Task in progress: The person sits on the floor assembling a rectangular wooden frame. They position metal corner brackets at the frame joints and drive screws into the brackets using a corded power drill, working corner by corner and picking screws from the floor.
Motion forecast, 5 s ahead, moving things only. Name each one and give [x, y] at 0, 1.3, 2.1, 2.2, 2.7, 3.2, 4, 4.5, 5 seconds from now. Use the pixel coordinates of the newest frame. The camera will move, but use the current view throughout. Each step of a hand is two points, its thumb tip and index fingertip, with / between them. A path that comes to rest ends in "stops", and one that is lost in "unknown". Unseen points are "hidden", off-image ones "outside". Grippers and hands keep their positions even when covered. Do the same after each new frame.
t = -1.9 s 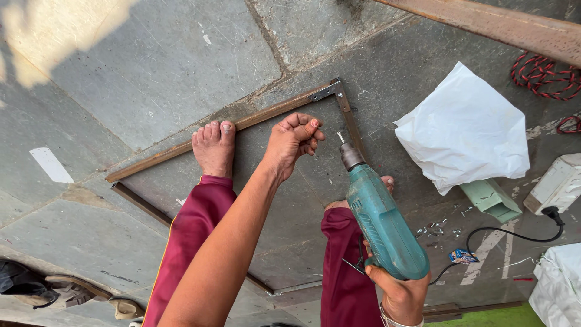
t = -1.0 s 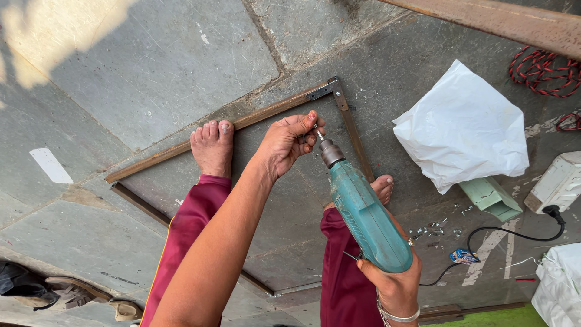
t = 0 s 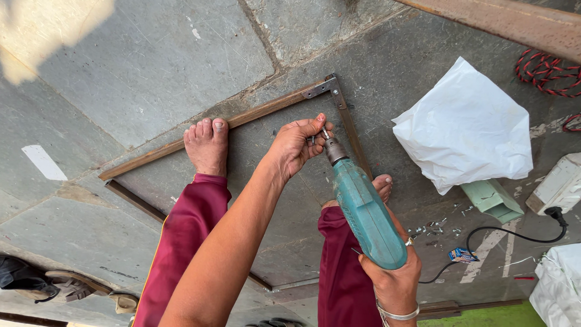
teal corded power drill: [365, 209] [331, 175] [319, 175] [317, 174] [321, 169] [345, 176] [377, 210] [376, 204] [370, 202]
small silver screw: [323, 128] [310, 98] [309, 93] stops
left hand: [322, 115]/[329, 126] [309, 102]/[320, 103] [331, 143]/[329, 160] [331, 139]/[330, 157] [332, 132]/[333, 150] [291, 134]/[301, 131] [302, 102]/[308, 113] [307, 104]/[314, 101] [299, 97]/[307, 102]
right hand: [363, 256]/[381, 213] [337, 207]/[355, 169] [319, 221]/[341, 157] [323, 222]/[342, 156] [326, 212]/[345, 148] [351, 220]/[371, 170] [365, 262]/[371, 229] [365, 256]/[368, 231] [362, 254]/[365, 228]

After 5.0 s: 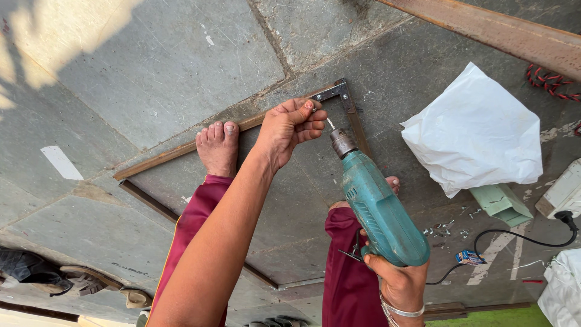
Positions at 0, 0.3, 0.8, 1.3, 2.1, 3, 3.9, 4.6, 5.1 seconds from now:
teal corded power drill: [379, 205] [375, 203] [350, 192] [355, 174] [353, 167] [356, 163] [394, 221] [388, 212] [370, 198]
small silver screw: [314, 109] [323, 114] [327, 110] [334, 96] [332, 91] stops
small silver screw: hidden hidden hidden hidden hidden hidden [336, 119] [341, 129] [348, 122]
left hand: [309, 102]/[316, 106] [317, 105]/[325, 113] [326, 102]/[331, 111] [332, 96]/[338, 101] [361, 124]/[350, 151] [321, 112]/[334, 138] [331, 110]/[335, 121] [339, 117]/[343, 128] [348, 112]/[354, 125]
right hand: [370, 256]/[373, 231] [366, 251]/[367, 233] [352, 221]/[378, 187] [355, 209]/[381, 168] [359, 213]/[382, 153] [365, 202]/[386, 152] [384, 274]/[387, 239] [382, 261]/[380, 239] [373, 229]/[397, 191]

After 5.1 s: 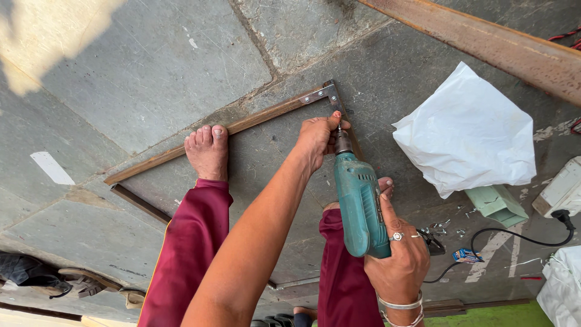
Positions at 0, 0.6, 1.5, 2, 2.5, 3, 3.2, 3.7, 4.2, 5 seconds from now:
teal corded power drill: [360, 202] [362, 191] [358, 178] [345, 226] [343, 240] [317, 259] [313, 238] [291, 211] [302, 201] [305, 207]
small silver screw: [339, 124] [340, 115] [334, 98] [334, 98] [334, 98] [334, 98] hidden hidden hidden hidden
handful of silver screws: hidden hidden hidden hidden hidden hidden hidden [431, 244] [434, 231] [386, 255]
left hand: [339, 113]/[346, 126] [339, 113]/[349, 130] [370, 133]/[365, 145] outside unknown
right hand: [363, 234]/[386, 195] [363, 223]/[387, 180] [371, 217]/[383, 162] [350, 260]/[371, 221] [353, 277]/[364, 233] [339, 279]/[333, 248] [326, 267]/[324, 240] [341, 233]/[348, 222] [405, 221]/[426, 219] [381, 239]/[384, 237]

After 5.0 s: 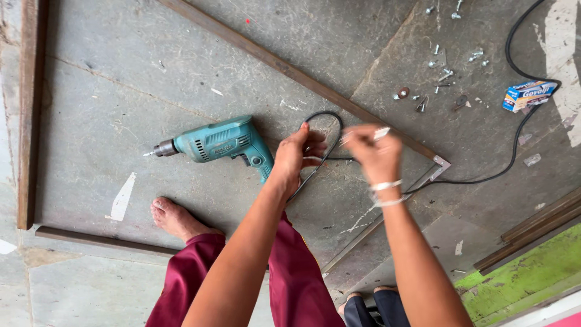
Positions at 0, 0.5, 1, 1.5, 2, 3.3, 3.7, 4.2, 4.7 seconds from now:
rectangular brown frame: [33, 64] [33, 64] [33, 64] [33, 64] [33, 64] [88, 94] [92, 94] stops
L-shaped metal corner bracket: [363, 144] [363, 144] [363, 144] [281, 180] [184, 222] hidden hidden hidden hidden
handful of silver screws: [345, 138] [293, 150] [297, 150] [167, 217] hidden hidden hidden hidden hidden
left hand: [303, 128]/[317, 141] [296, 134]/[306, 131] [300, 129]/[309, 138] [187, 201]/[194, 196] [142, 230]/[162, 235] [94, 218]/[98, 222] [101, 218]/[103, 220] stops
right hand: [356, 134]/[358, 129] [390, 94]/[400, 94] [350, 151]/[359, 147] [368, 143]/[377, 140] [157, 259]/[159, 247] [60, 212]/[45, 214] [63, 213]/[47, 219] [66, 212]/[50, 220] [63, 213]/[52, 220]

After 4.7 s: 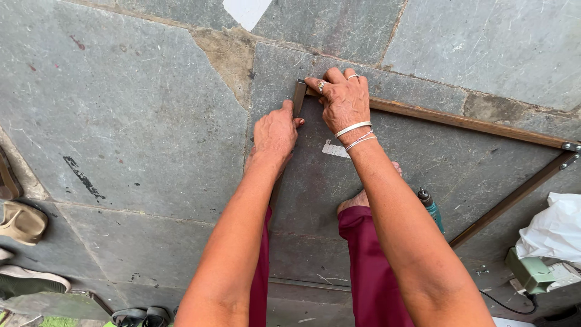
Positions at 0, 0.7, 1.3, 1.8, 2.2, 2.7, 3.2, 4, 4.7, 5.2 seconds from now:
L-shaped metal corner bracket: hidden [284, 124] [299, 120] [318, 144] [320, 126] [310, 111] [304, 96] [304, 90] stops
handful of silver screws: hidden [269, 107] [281, 101] [302, 131] [292, 125] [278, 116] [278, 110] [289, 94] stops
left hand: [300, 118]/[287, 113] [287, 99]/[281, 95] [296, 96]/[290, 81] [309, 124]/[312, 124] [312, 112]/[316, 112] [295, 111]/[295, 108] [295, 105]/[289, 107] [306, 97]/[295, 84] [302, 94]/[295, 84] [302, 93]/[294, 84]
right hand: [323, 95]/[306, 79] [318, 105]/[311, 72] [314, 98]/[307, 73] [378, 182]/[383, 168] [328, 148]/[326, 140] [327, 130]/[330, 120] [322, 106]/[322, 90] [316, 97]/[321, 88] stops

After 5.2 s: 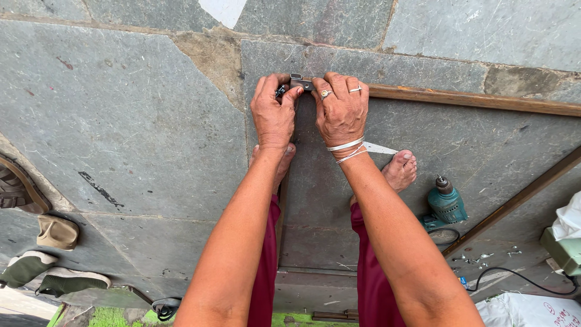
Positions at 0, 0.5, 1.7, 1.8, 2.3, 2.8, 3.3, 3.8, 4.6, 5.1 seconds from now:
teal corded power drill: [447, 204] [447, 204] [483, 236] [460, 236] [399, 220] [382, 227] [338, 179] [336, 172] [333, 170] [328, 168]
handful of silver screws: [281, 91] [274, 93] [324, 151] [326, 156] [310, 162] [315, 155] hidden hidden hidden hidden
small silver screw: hidden hidden [332, 136] [333, 140] [318, 145] [321, 138] [314, 93] stops
left hand: [298, 88]/[289, 79] [289, 83]/[282, 78] [324, 130]/[335, 136] [324, 131]/[336, 137] [309, 135]/[322, 144] [316, 130]/[328, 136] [310, 94]/[323, 95] [309, 91]/[321, 91] [307, 102]/[294, 106] [308, 99]/[297, 104]
right hand: [314, 92]/[316, 79] [331, 105]/[343, 78] [470, 276]/[487, 246] [453, 282]/[475, 252] [403, 271]/[431, 254] [398, 270]/[419, 230] [368, 225]/[364, 174] [361, 213]/[359, 164] [351, 213]/[354, 161] [345, 214]/[349, 155]

